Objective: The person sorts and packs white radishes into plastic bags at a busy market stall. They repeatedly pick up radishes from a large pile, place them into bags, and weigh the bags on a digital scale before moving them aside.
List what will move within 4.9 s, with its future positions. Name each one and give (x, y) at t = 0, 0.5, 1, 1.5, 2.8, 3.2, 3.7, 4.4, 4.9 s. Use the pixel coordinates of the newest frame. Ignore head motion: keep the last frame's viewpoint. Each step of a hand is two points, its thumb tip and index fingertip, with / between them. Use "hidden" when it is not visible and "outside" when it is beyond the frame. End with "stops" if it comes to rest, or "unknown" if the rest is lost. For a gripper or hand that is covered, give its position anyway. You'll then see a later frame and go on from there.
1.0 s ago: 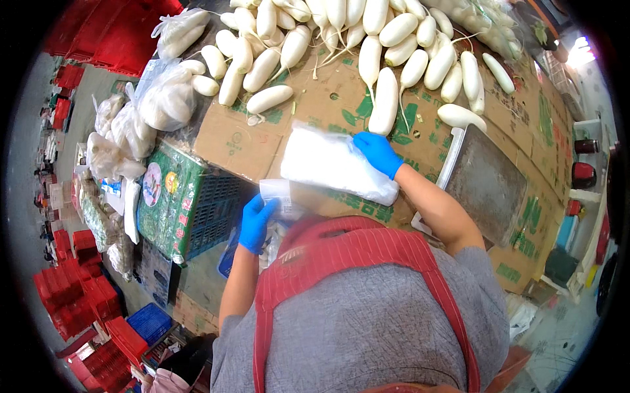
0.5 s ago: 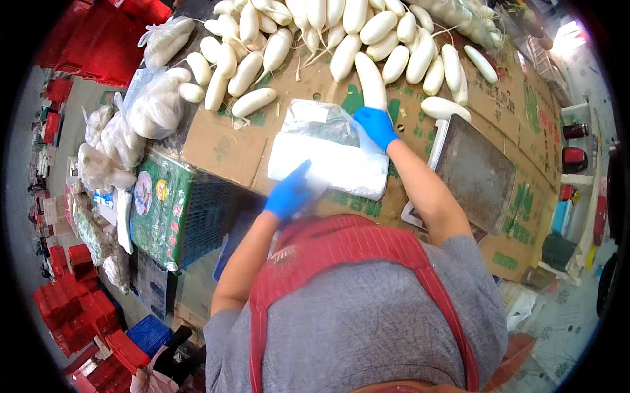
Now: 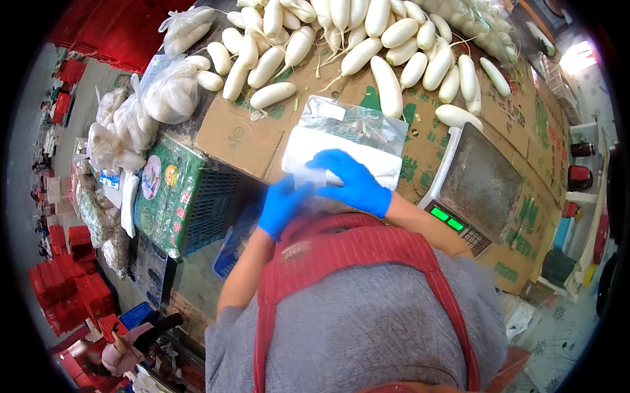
sheet of white sticker labels: (309, 184) (314, 199) (314, 179) (298, 200) (289, 210) (313, 189) (296, 200) (286, 200) (310, 198)
stack of clear plastic bags: (345, 147) (345, 147) (350, 143) (344, 148) (338, 158) stops
left hand: (308, 186)/(309, 179) (311, 197)/(309, 190) (319, 160)/(313, 166) (296, 199)/(297, 189) (291, 204)/(292, 200) (313, 171)/(307, 174) (290, 195)/(292, 185) (287, 197)/(287, 188) (312, 184)/(307, 185)
right hand: (321, 183)/(316, 165) (327, 196)/(327, 196) (332, 153)/(324, 149) (343, 166)/(336, 159) (336, 172)/(326, 166) (350, 140)/(342, 137) (345, 151)/(336, 148) (339, 159)/(331, 157) (333, 177)/(323, 170)

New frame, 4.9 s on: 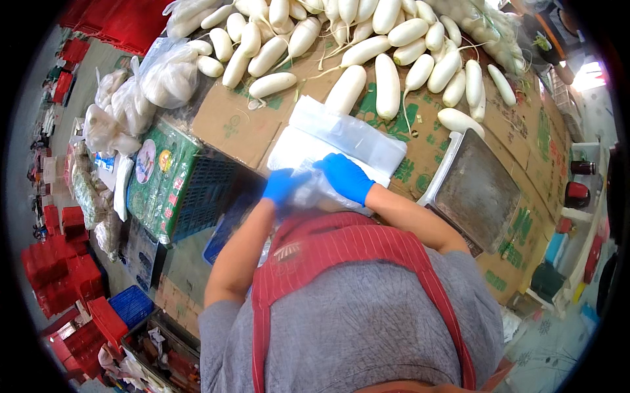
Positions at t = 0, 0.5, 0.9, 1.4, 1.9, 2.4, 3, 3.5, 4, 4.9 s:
sheet of white sticker labels: (303, 192) (301, 188) (304, 184) (301, 192) (299, 203) (306, 185) (291, 197) (283, 203) (298, 193) (313, 187)
left hand: (305, 178)/(301, 178) (296, 176)/(298, 170) (305, 167)/(301, 172) (295, 186)/(297, 172) (299, 191)/(291, 191) (302, 169)/(299, 170) (286, 184)/(289, 175) (282, 194)/(283, 190) (299, 181)/(292, 184) (312, 172)/(313, 164)
right hand: (327, 172)/(318, 165) (343, 135)/(341, 127) (325, 163)/(318, 160) (345, 135)/(338, 128) (327, 175)/(317, 168) (332, 139)/(322, 132) (342, 130)/(335, 119) (324, 173)/(313, 166) (321, 173)/(314, 167) (332, 134)/(326, 128)

